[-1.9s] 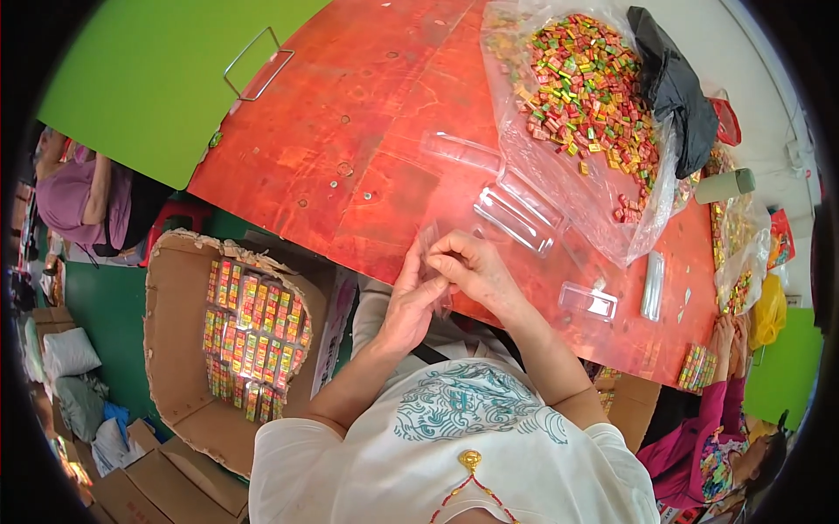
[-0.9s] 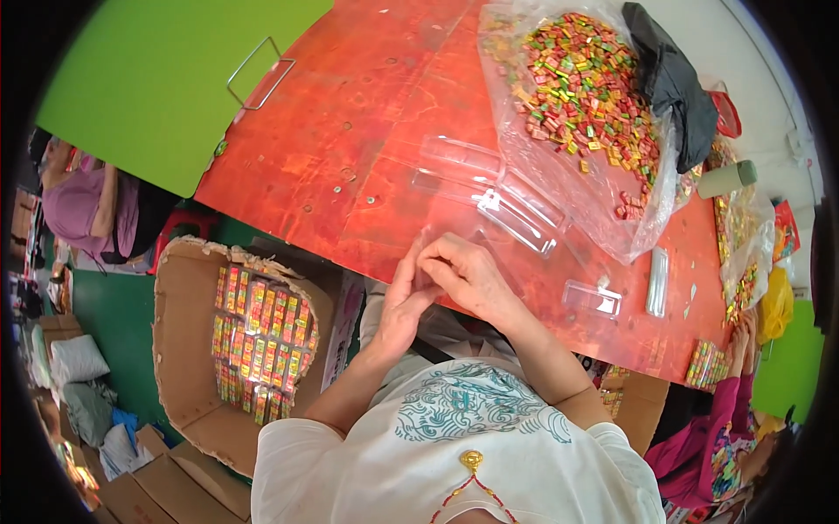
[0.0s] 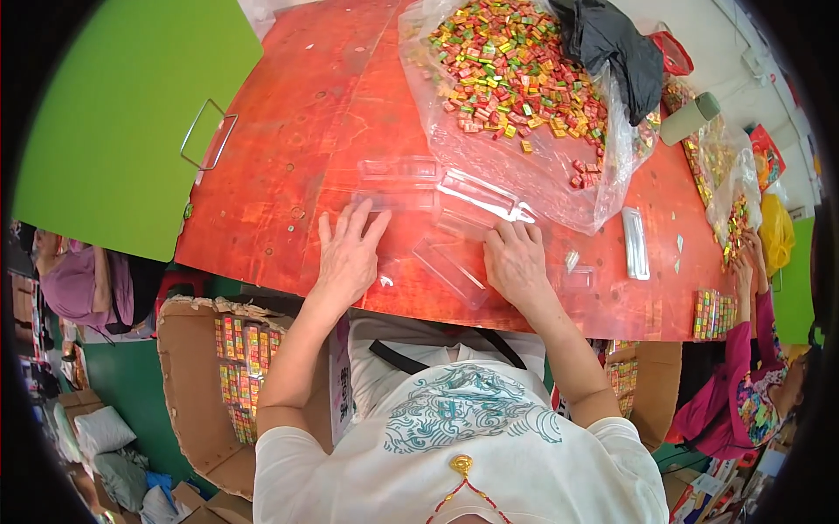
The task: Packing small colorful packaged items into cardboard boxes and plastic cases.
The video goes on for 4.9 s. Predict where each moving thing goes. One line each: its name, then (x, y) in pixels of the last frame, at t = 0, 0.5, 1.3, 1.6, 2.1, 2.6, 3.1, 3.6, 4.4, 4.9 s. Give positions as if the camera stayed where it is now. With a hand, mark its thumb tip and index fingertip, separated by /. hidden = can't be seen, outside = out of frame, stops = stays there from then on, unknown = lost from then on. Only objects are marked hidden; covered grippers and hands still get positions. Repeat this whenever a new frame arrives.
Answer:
clear plastic tray: (395, 202) (395, 202) (395, 202) (395, 202) (395, 202) (395, 202) (395, 202) (395, 202) (403, 193) (390, 184)
clear plastic tray: (358, 259) (359, 252) (367, 255) (368, 241) (368, 238) (368, 238) (368, 238) (368, 238) (379, 218) (374, 217)
clear plastic tray: (451, 272) (451, 272) (451, 272) (451, 272) (450, 269) (457, 255) (447, 255) (447, 270) (447, 270) (383, 269)
clear plastic tray: (475, 224) (485, 241) (487, 232) (481, 225) (475, 232) (468, 241) (454, 248) (463, 242) (476, 245) (476, 245)
clear plastic tray: (480, 194) (480, 194) (480, 194) (477, 192) (490, 194) (512, 216) (539, 245) stops
left hand: (368, 247)/(382, 213) (434, 260)/(427, 212) (413, 275)/(402, 231) (403, 248)/(389, 208) (463, 267)/(466, 232) (452, 233)/(418, 197) (441, 263)/(424, 222) (406, 268)/(387, 225) (413, 203)/(416, 171) (390, 166)/(387, 136)
right hand: (491, 247)/(492, 241) (502, 253)/(501, 250) (499, 251)/(500, 247) (493, 216)/(496, 212) (502, 211)/(504, 208) (485, 242)/(482, 236) (448, 252)/(438, 252) (488, 223)/(484, 215) (500, 248)/(501, 242) (394, 288)/(390, 281)

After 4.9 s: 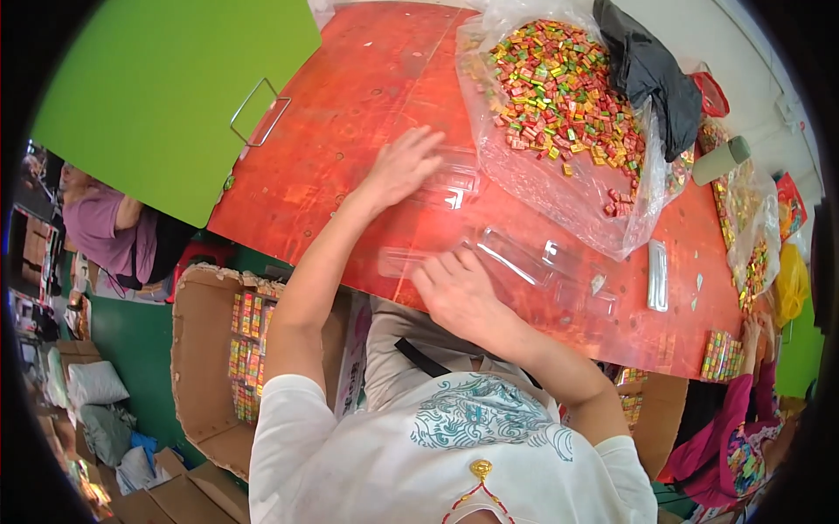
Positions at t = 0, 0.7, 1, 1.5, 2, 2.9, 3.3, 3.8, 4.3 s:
clear plastic tray: (419, 266) (485, 281) (485, 281) (460, 284) (375, 251) (379, 240) stops
clear plastic tray: (513, 255) (510, 250) (505, 212) (508, 217) (508, 217) (509, 218) (513, 212) (499, 244) (411, 210)
clear plastic tray: (572, 265) (558, 260) (552, 257) (541, 254) (527, 254) (580, 272) (578, 269) (578, 261) (535, 252)
left hand: (438, 169)/(438, 141) (413, 243)/(423, 204) (458, 297)/(478, 260) (442, 297)/(461, 272) (391, 275)/(384, 235) (510, 262)/(526, 233) (516, 255)/(531, 227) (516, 278)/(522, 268) (456, 214)/(465, 197)
right hand: (428, 286)/(426, 278) (520, 264)/(519, 247) (514, 229)/(515, 216) (513, 273)/(511, 254) (496, 278)/(492, 258) (575, 293)/(581, 274) (567, 288)/(571, 276) (579, 269)/(579, 266) (523, 269)/(522, 253)

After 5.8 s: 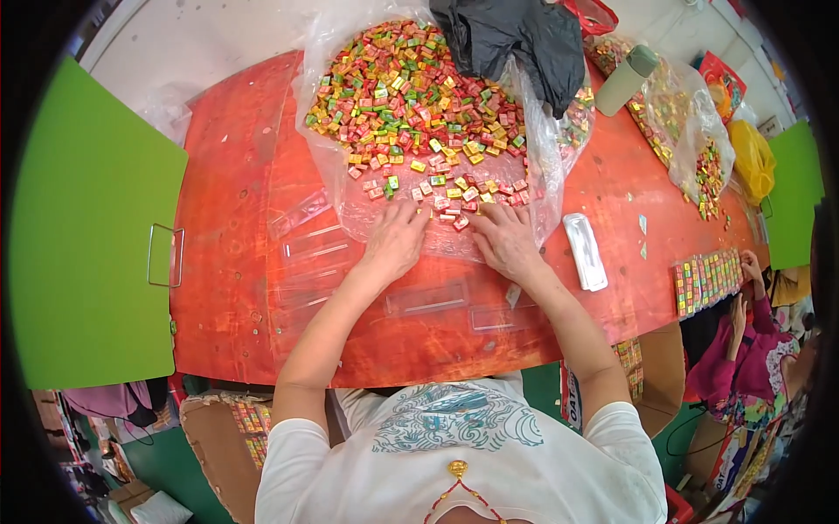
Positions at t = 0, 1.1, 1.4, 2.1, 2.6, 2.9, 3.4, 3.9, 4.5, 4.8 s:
clear plastic tray: (312, 304) (312, 304) (312, 304) (312, 304) (312, 304) (312, 304) (312, 304) (312, 304) (314, 340) (317, 337)
clear plastic tray: (427, 299) (427, 299) (427, 299) (427, 299) (427, 299) (427, 299) (427, 302) (401, 295) (391, 319) (393, 327)
left hand: (420, 231)/(426, 209) (399, 116)/(384, 94) (452, 174)/(458, 155) (399, 215)/(395, 187) (394, 231)/(402, 203) (394, 244)/(400, 214) (412, 327)/(421, 306) (392, 350)/(399, 329) (338, 356)/(318, 330) (345, 360)/(327, 331)
right hand: (478, 239)/(472, 216) (477, 171)/(479, 148) (478, 200)/(476, 173) (437, 210)/(438, 181) (458, 229)/(452, 199) (470, 234)/(461, 216) (454, 311)/(450, 296) (433, 309)/(432, 305) (422, 332)/(417, 325) (418, 338)/(411, 330)

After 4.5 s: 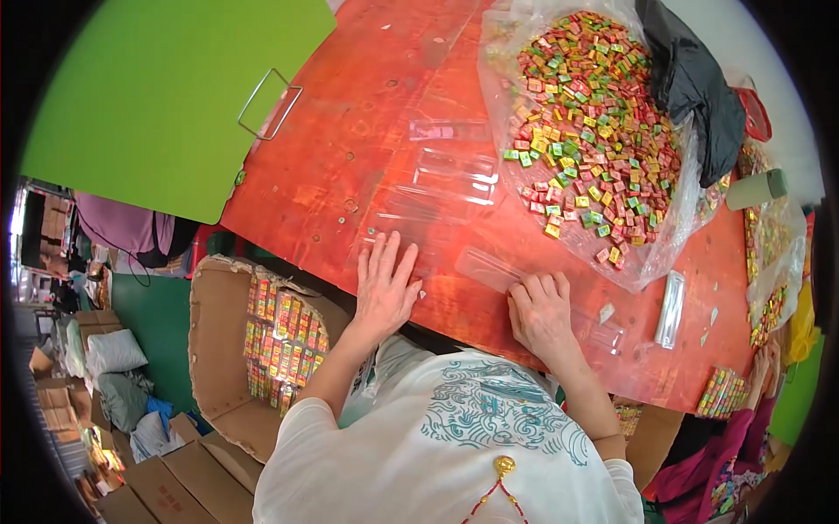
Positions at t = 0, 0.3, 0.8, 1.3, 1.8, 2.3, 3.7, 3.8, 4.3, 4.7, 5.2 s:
clear plastic tray: (496, 272) (493, 282) (490, 282) (487, 283) (489, 284) (514, 291) (489, 274) (489, 274) (495, 271) (497, 275) (501, 280)
clear plastic tray: (596, 333) (596, 333) (596, 333) (596, 333) (596, 330) (596, 327) (533, 338) (518, 335) (489, 303) (494, 302) (500, 302)
left hand: (416, 283)/(412, 247) (421, 291)/(421, 253) (447, 243)/(450, 195) (479, 170)/(471, 132) (462, 168)/(458, 133) (501, 308)/(527, 278) (467, 314)/(487, 298) (442, 327)/(460, 312) (459, 327)/(474, 309) (468, 327)/(475, 307) (502, 321)/(511, 293)
right hand: (515, 300)/(516, 291) (508, 304)/(509, 293) (515, 300)/(516, 280) (521, 304)/(526, 287) (547, 217)/(559, 187) (594, 310)/(609, 289) (528, 353)/(534, 332) (516, 352)/(516, 332) (503, 312)/(505, 285) (523, 316)/(522, 290) (552, 231)/(555, 201)

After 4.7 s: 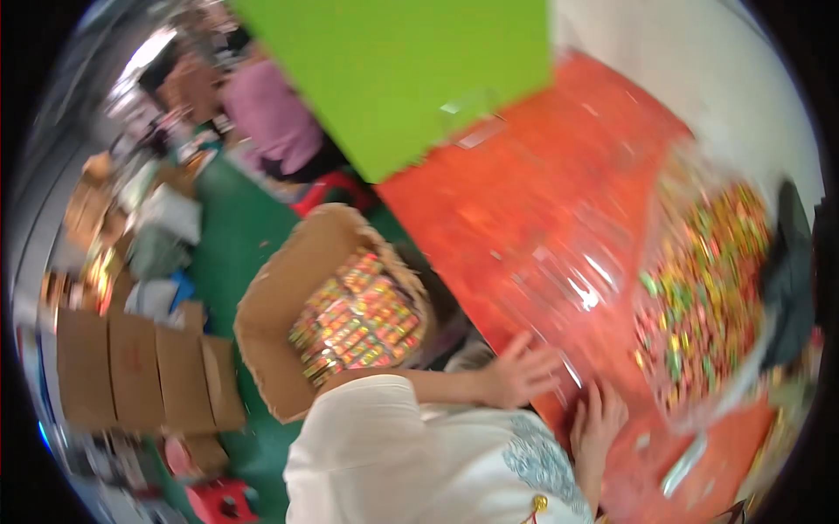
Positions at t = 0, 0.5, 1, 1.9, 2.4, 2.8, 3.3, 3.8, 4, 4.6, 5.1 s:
green wrapped candy: hidden hidden hidden hidden hidden (647, 322) (623, 347) stops
left hand: (536, 393)/(552, 379) (563, 402)/(586, 382) (568, 373)/(594, 357) (624, 317)/(635, 306) (614, 316)/(620, 302) (602, 337)/(615, 326) (630, 294)/(640, 281) (633, 275)/(634, 267) (632, 278)/(634, 269) (634, 275)/(636, 269) (623, 270)/(626, 261)
right hand: (584, 405)/(595, 383) (636, 348)/(651, 323) (637, 393)/(652, 376) (653, 337)/(664, 323) (646, 289)/(647, 283) (644, 330)/(651, 322) (628, 361)/(640, 347) (628, 360)/(639, 355) (626, 357)/(636, 356) (629, 354)/(641, 353) (631, 353)/(642, 353)

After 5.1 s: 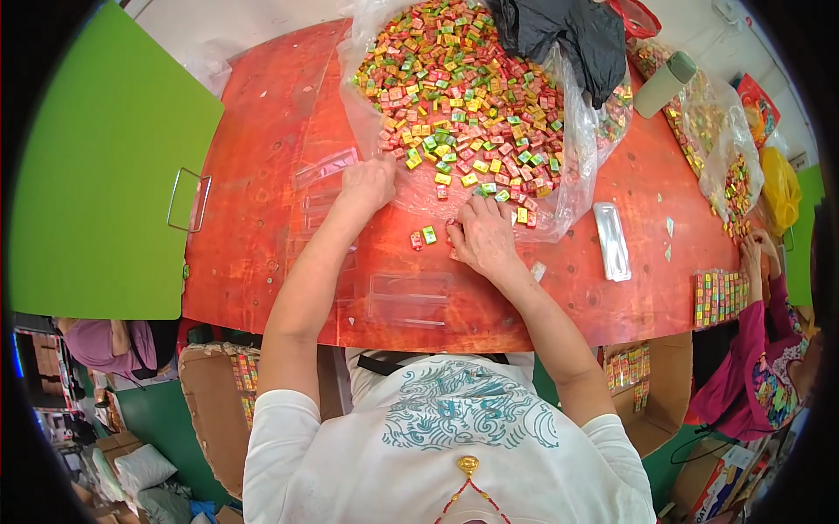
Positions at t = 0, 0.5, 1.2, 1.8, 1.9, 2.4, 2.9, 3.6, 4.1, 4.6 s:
red wrapped candy: hidden hidden (453, 245) (456, 236) (453, 236) (469, 266) stops
yellow wrapped candy: hidden hidden hidden hidden hidden (480, 254) (460, 232) (459, 237) stops
left hand: (384, 178)/(382, 168) (399, 234)/(395, 222) (435, 247)/(431, 222) (436, 248)/(437, 230) (438, 250)/(437, 230) (452, 247)/(450, 230) (448, 247)/(448, 226) (416, 255)/(419, 218) (422, 255)/(424, 230) (422, 251)/(423, 228)
right hand: (453, 228)/(464, 217) (447, 229)/(458, 218) (458, 249)/(464, 236) (460, 244)/(467, 230) (461, 247)/(468, 233) (489, 264)/(490, 250) (464, 237)/(471, 228) (459, 250)/(452, 225) (470, 225)/(470, 211) (479, 214)/(484, 205)

